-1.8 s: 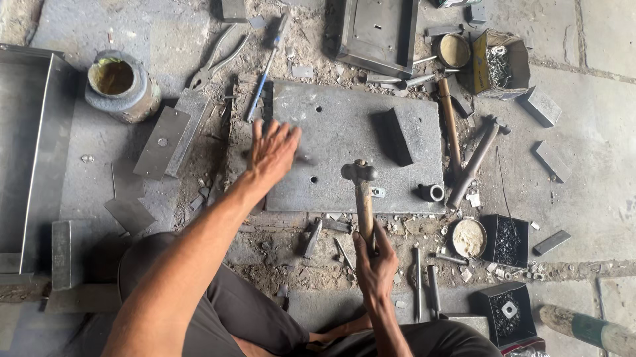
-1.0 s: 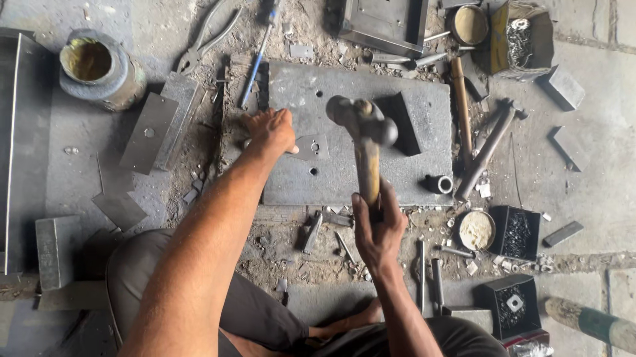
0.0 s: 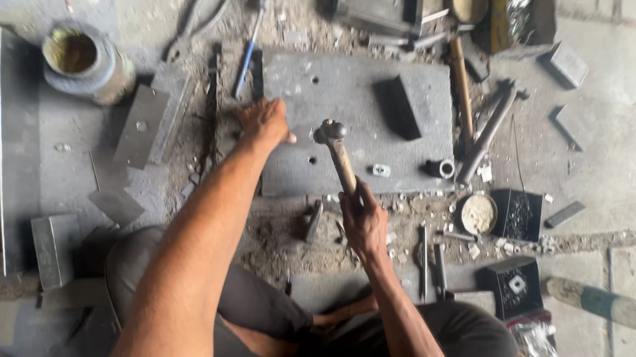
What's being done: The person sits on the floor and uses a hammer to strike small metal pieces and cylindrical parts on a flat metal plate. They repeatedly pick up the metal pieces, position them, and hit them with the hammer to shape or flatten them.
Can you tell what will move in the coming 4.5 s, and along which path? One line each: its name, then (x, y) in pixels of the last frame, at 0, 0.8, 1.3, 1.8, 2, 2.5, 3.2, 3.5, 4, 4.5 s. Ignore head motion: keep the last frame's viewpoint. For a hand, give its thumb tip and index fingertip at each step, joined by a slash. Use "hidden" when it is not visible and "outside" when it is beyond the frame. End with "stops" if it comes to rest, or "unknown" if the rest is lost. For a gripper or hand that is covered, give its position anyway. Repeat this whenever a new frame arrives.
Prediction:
ball-peen hammer with wooden handle: (344, 169) (337, 165) (334, 164) (357, 248) (359, 266) (358, 271) (359, 269) (361, 271) (355, 284) (355, 284)
small pointed flat metal piece with hole: (306, 135) (303, 138) (300, 138) (306, 139) (308, 143) (293, 174) (294, 162) (294, 162) (299, 160) (295, 165)
left hand: (294, 138)/(276, 106) (293, 141)/(277, 114) (291, 147)/(273, 116) (299, 154)/(288, 119) (296, 153)/(287, 135) (306, 164)/(318, 148) (279, 186)/(276, 146) (287, 186)/(284, 140) (297, 181)/(295, 136) (297, 182)/(296, 137)
right hand: (344, 193)/(355, 176) (338, 186)/(347, 172) (339, 186)/(349, 171) (356, 257)/(350, 252) (362, 275)/(354, 274) (359, 277)/(354, 275) (358, 273)/(352, 273) (357, 270)/(353, 271) (361, 279)/(363, 279) (408, 253)/(418, 251)

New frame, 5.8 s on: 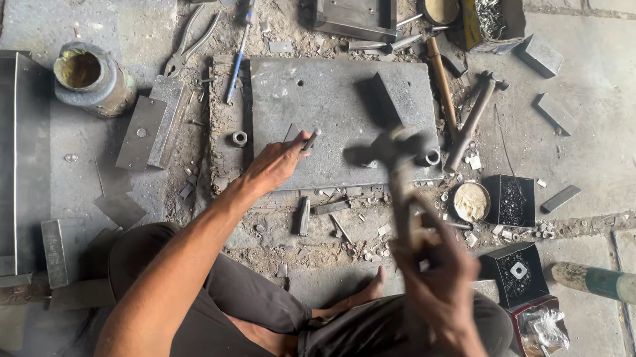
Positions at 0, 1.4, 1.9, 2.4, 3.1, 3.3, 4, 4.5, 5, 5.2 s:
ball-peen hammer with wooden handle: (403, 213) (394, 199) (369, 191) (356, 200) (311, 168) (312, 166) (358, 225) (334, 205) (313, 187) (312, 185)
small pointed flat metal piece with hole: (295, 142) (295, 142) (295, 142) (277, 152) (263, 150) (266, 149) (276, 156) (270, 177) (269, 170) (268, 169)
long thin metal punch rod: (309, 142) (304, 146) (297, 146) (272, 153) (259, 130) (259, 128) (251, 135) (247, 148) (253, 144) (252, 142)
left hand: (297, 148)/(307, 134) (298, 152)/(300, 153) (289, 152)/(294, 140) (276, 164)/(268, 150) (266, 150)/(239, 137) (268, 146)/(236, 134) (263, 153)/(250, 157) (259, 166)/(244, 171) (264, 166)/(240, 169) (261, 166)/(250, 173)
right hand: (397, 242)/(419, 200) (386, 229)/(405, 188) (368, 224)/(381, 179) (349, 226)/(363, 191) (306, 185)/(304, 157) (309, 186)/(312, 160) (349, 243)/(365, 211) (328, 231)/(337, 200) (307, 207)/(307, 180) (308, 209)/(311, 182)

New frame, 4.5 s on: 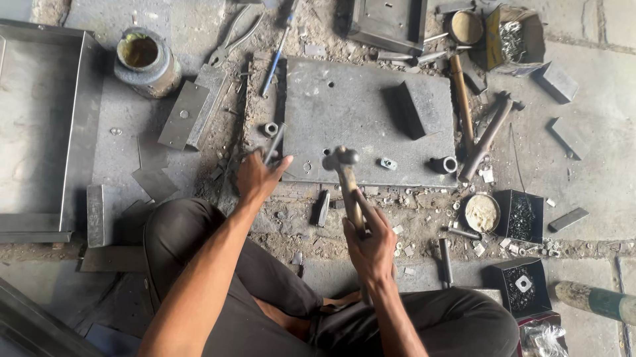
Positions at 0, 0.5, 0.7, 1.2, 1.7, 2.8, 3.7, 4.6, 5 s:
ball-peen hammer with wooden handle: (353, 203) (330, 184) (329, 182) (326, 194) (381, 261) (380, 269) (384, 258) (586, 215) (484, 152)
small pointed flat metal piece with hole: (302, 167) (301, 164) (300, 162) (296, 168) (319, 161) (312, 143) stops
long thin metal punch rod: (274, 144) (277, 140) (275, 138) (274, 143) (346, 157) (310, 150) (294, 127) (346, 143) (340, 144)
left hand: (288, 159)/(273, 163) (292, 160)/(268, 161) (289, 160)/(277, 166) (289, 159)/(269, 166) (327, 137)/(326, 144) (311, 159)/(312, 132) (303, 133)/(277, 115) (333, 150)/(350, 129) (331, 150)/(346, 125)
right hand: (349, 222)/(361, 195) (330, 200)/(332, 175) (330, 202)/(336, 178) (326, 214)/(328, 188) (380, 253)/(394, 235) (382, 253)/(392, 242) (374, 270)/(374, 267) (483, 221)/(481, 229) (448, 203)/(448, 189)

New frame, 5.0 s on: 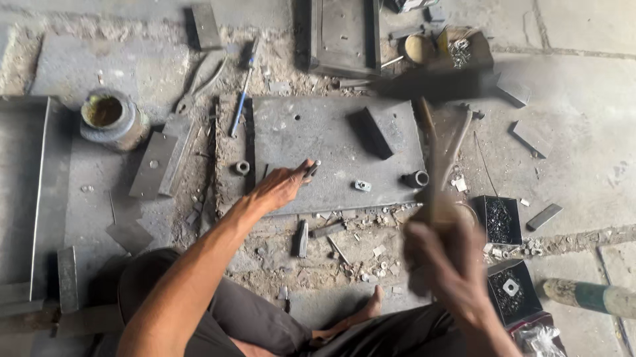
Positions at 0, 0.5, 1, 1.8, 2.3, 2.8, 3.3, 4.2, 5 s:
ball-peen hammer with wooden handle: (439, 169) (539, 203) (357, 213) (337, 219) (374, 222) (378, 220) (375, 219) (414, 208) (314, 213)
small pointed flat metal piece with hole: (275, 174) (275, 174) (275, 174) (275, 174) (271, 186) (273, 192) stops
long thin metal punch rod: (310, 172) (312, 176) (294, 173) (281, 182) (267, 249) stops
short thick metal punch: (302, 239) (302, 239) (302, 239) (302, 239) (302, 239) (297, 236) (276, 172) (275, 186) (263, 182)
left hand: (304, 177)/(314, 152) (307, 179)/(314, 157) (295, 174)/(293, 164) (289, 182)/(290, 177) (273, 184)/(277, 168) (300, 247)/(313, 239) (282, 174)/(275, 167) (284, 185)/(286, 181) (273, 183)/(268, 169)
right hand: (413, 225)/(413, 210) (421, 247)/(418, 242) (352, 253)/(358, 248) (337, 250)/(343, 245) (363, 244)/(367, 237) (364, 241)/(367, 236) (360, 243)/(365, 241) (373, 250)/(377, 241) (316, 236)/(328, 240)

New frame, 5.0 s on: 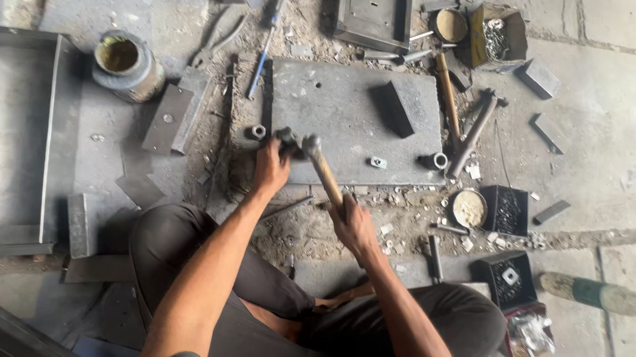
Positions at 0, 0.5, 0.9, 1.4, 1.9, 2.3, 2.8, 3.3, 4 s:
ball-peen hammer with wooden handle: (329, 180) (334, 177) (367, 194) (350, 185) (350, 186) (334, 181) (347, 174) (340, 182) (335, 181)
small pointed flat metal piece with hole: (295, 152) (295, 152) (295, 152) (293, 154) (295, 152) (296, 153) (301, 149) (301, 155) (298, 164)
short thick metal punch: (288, 140) (286, 140) (293, 205) (287, 246) stops
left hand: (291, 146)/(288, 130) (292, 143)/(285, 130) (296, 204)/(296, 204) (294, 168)/(292, 141) (292, 165)/(290, 148) (296, 167)/(294, 150) (303, 161)/(297, 147) (302, 167)/(289, 159) (297, 170)/(286, 161)
right hand: (329, 204)/(339, 209) (335, 199)/(347, 203) (357, 212)/(358, 213) (345, 210)/(354, 198) (345, 208)/(352, 195) (334, 202)/(336, 200) (344, 196)/(348, 190) (338, 199)/(342, 198) (334, 203)/(343, 196)

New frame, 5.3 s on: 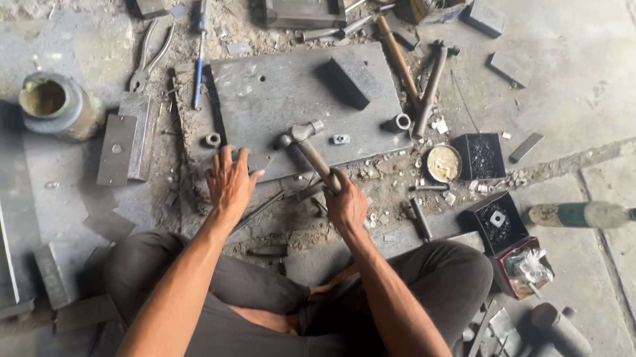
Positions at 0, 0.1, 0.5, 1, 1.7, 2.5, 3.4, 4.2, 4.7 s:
ball-peen hammer with wooden handle: (317, 163) (317, 166) (321, 174) (321, 174) (328, 179) (322, 125) (315, 160) (315, 135) (321, 133)
small pointed flat metal piece with hole: (256, 164) (256, 168) (228, 162) (223, 142) (260, 120) (264, 119) (261, 126) (251, 132) (244, 117)
dark rectangular steel block: (350, 82) (350, 82) (350, 82) (291, 73) (264, 102) stops
left hand: (262, 173)/(247, 153) (261, 176)/(246, 156) (230, 165)/(222, 154) (226, 142)/(223, 134) (260, 119)/(240, 98) (266, 118)/(226, 81) (264, 122)/(232, 89) (253, 129)/(233, 109) (249, 132)/(242, 122)
right hand: (325, 188)/(333, 171) (326, 192)/(334, 175) (357, 128)/(382, 102) (296, 93)/(316, 77) (326, 182)/(332, 172) (321, 144)/(328, 118) (310, 156)/(317, 136) (311, 157)/(319, 132) (352, 177)/(354, 157)

